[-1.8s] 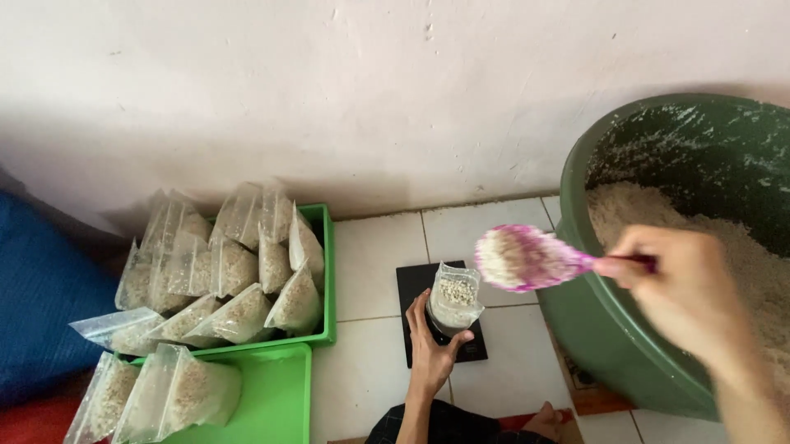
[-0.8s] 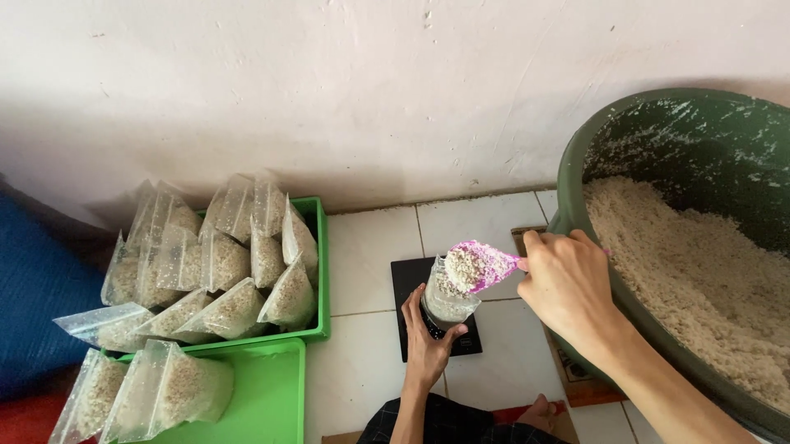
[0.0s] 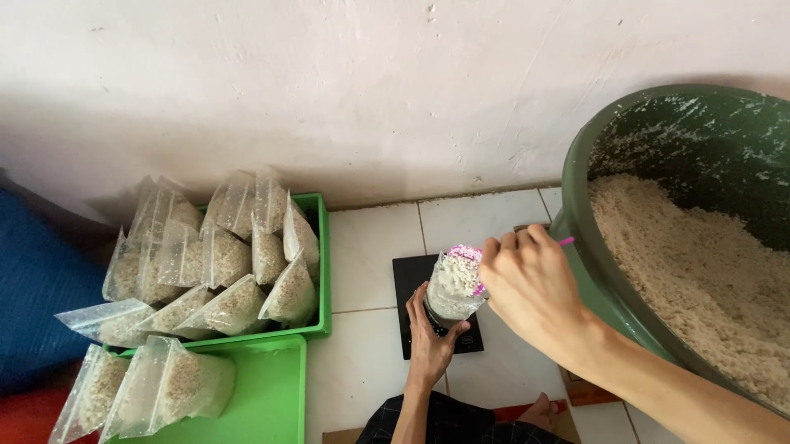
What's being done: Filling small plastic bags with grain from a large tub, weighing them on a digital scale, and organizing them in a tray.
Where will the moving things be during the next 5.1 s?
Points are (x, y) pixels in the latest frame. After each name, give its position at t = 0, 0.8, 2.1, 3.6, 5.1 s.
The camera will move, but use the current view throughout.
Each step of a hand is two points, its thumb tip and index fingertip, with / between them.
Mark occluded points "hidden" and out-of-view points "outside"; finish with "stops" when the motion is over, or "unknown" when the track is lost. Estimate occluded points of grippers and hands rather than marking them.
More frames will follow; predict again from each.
magenta plastic rice spoon: (470, 263) (457, 253) (694, 279) (681, 234) (461, 268)
left hand: (475, 324)/(426, 284) (446, 338)/(426, 287) (412, 323)/(394, 295) (422, 326)/(410, 291) (413, 313)/(397, 292)
right hand: (513, 262)/(508, 245) (503, 249)/(497, 232) (740, 273)/(752, 276) (743, 246)/(739, 253) (515, 276)/(483, 235)

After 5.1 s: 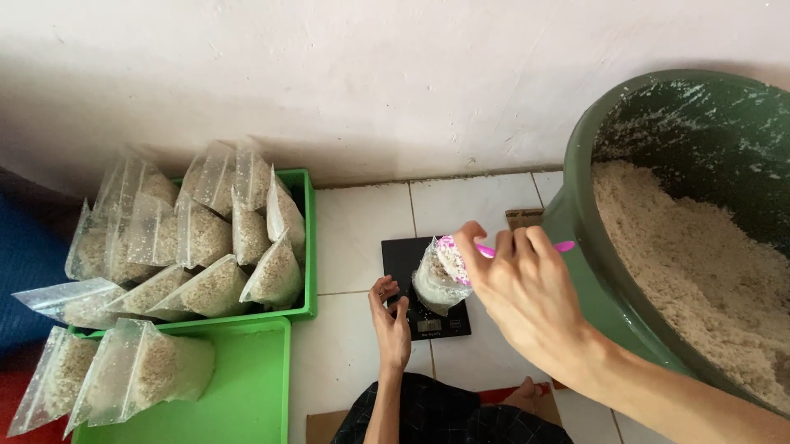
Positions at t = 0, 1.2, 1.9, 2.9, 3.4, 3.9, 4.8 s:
magenta plastic rice spoon: (459, 257) (468, 255) (728, 297) outside stops
left hand: (406, 299)/(389, 277) (406, 294)/(395, 277) (415, 289)/(427, 294) outside outside outside outside
right hand: (514, 266)/(484, 223) (526, 272)/(513, 219) (783, 292)/(759, 278) outside outside outside outside

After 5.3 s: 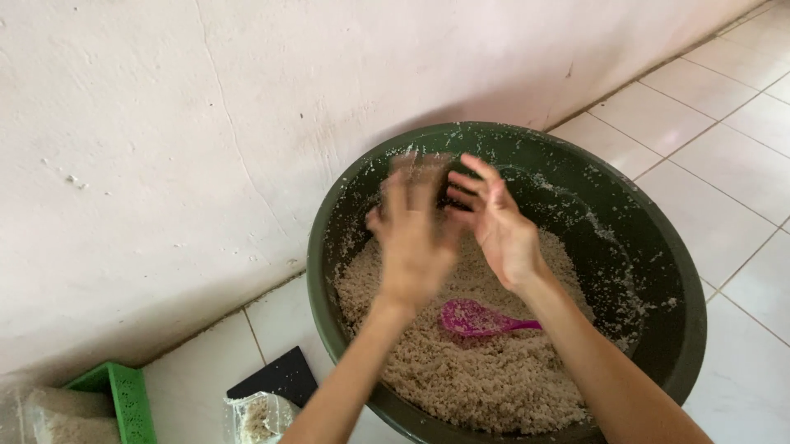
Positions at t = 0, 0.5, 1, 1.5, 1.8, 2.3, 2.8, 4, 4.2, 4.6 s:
left hand: (471, 219)/(446, 156) (444, 226)/(418, 156) (436, 231)/(462, 161) (431, 230)/(483, 172) (423, 229)/(482, 181) (445, 255)/(474, 214) (448, 235)/(446, 209) (467, 207)/(454, 172) (475, 211)/(460, 170) (450, 216)/(446, 155)
right hand: (487, 187)/(467, 153) (439, 220)/(445, 178) (448, 220)/(455, 184) (455, 230)/(457, 195) (485, 204)/(479, 192) (478, 193)/(484, 168) (477, 203)/(475, 183) (472, 196)/(491, 157) (443, 222)/(465, 165) (473, 213)/(490, 168)

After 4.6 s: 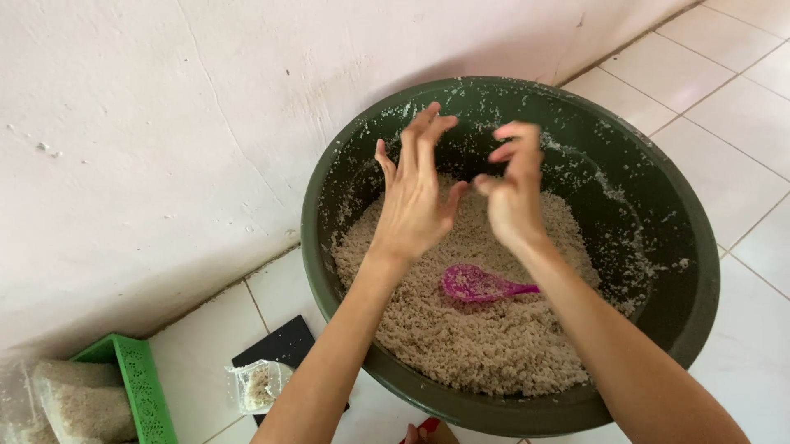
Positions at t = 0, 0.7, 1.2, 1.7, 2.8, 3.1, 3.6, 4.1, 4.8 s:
clear zip bag of grain: (260, 386) (260, 386) (260, 386) (260, 386) (260, 386) (253, 394) (249, 400) (244, 394) (239, 391)
left hand: (455, 181)/(451, 112) (438, 139)/(421, 114) (436, 138)/(457, 123) (472, 174)/(458, 174) (186, 388)/(180, 370) (221, 383)/(217, 366) (211, 384)/(208, 392) (204, 389)/(202, 396) (202, 399)/(199, 397)
right hand: (478, 177)/(497, 129) (440, 187)/(453, 128) (433, 188)/(468, 122) (463, 181)/(475, 203) (314, 407)/(287, 418) (285, 403)/(274, 391) (282, 378)/(280, 391) (269, 355)/(268, 368) (269, 360)/(265, 361)

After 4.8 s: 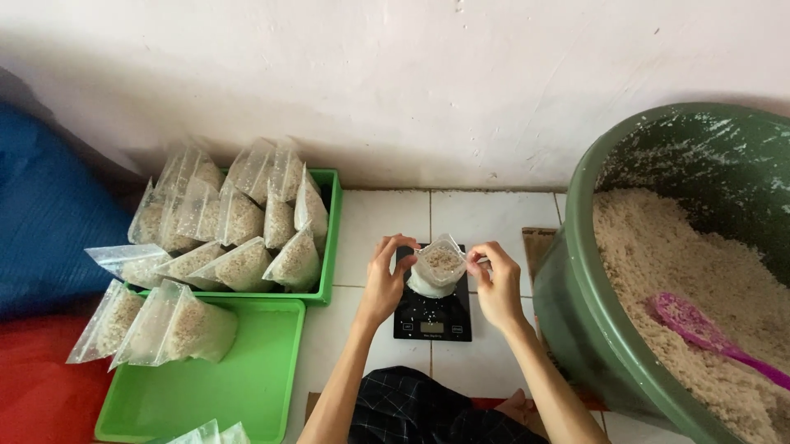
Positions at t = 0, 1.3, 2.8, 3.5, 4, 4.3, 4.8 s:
left hand: (418, 253)/(417, 251) (426, 268)/(422, 257) (426, 265)/(426, 264) (424, 265)/(429, 261) (421, 260)/(427, 262) (422, 258)/(426, 257) (421, 249)/(423, 251)

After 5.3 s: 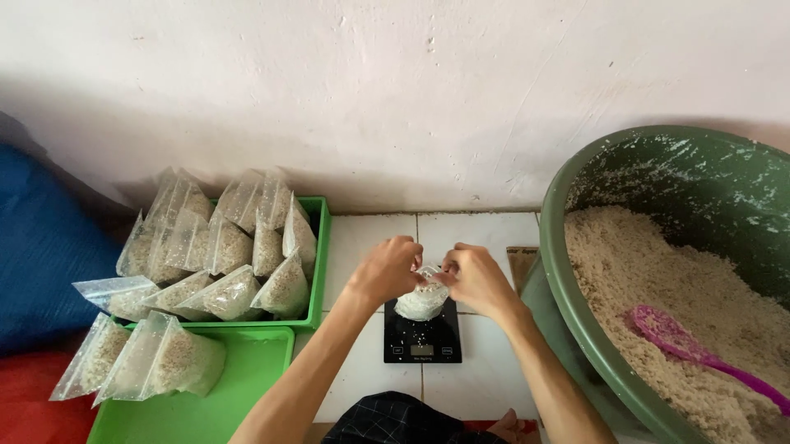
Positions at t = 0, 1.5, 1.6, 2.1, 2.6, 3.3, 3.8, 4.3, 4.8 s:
left hand: (417, 277)/(415, 269) (709, 244)/(698, 231) (740, 226)/(728, 204) outside outside/(755, 181) (740, 242)/(743, 243) (761, 244)/(773, 236) (743, 239)/(762, 188) (781, 249)/(776, 217)
right hand: (444, 278)/(447, 278) (709, 257)/(725, 244) (719, 253)/(744, 207) outside outside outside (771, 249)/outside outside (722, 253)/(755, 222)

